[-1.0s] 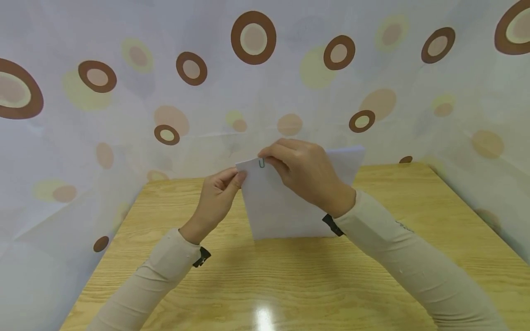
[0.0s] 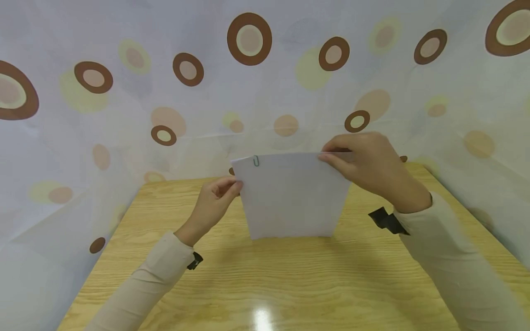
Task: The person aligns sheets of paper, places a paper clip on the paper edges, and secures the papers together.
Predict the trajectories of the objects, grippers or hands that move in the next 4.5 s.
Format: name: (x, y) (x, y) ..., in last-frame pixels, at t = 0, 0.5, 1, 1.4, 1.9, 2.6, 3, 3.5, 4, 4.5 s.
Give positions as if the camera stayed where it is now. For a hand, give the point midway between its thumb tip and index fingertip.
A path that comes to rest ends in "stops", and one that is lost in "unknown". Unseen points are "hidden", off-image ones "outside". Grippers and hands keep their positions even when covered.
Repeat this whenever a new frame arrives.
stack of white paper with a paper clip: (292, 198) (293, 196) (291, 193) (293, 196) (294, 195) (290, 206) (291, 218) stops
left hand: (252, 184) (254, 195) (257, 219) (260, 226) (258, 226) (263, 233) (264, 237) (261, 239) (261, 241) unknown
right hand: (325, 158) (339, 171) (330, 209) (331, 227) (332, 228) (338, 237) stops

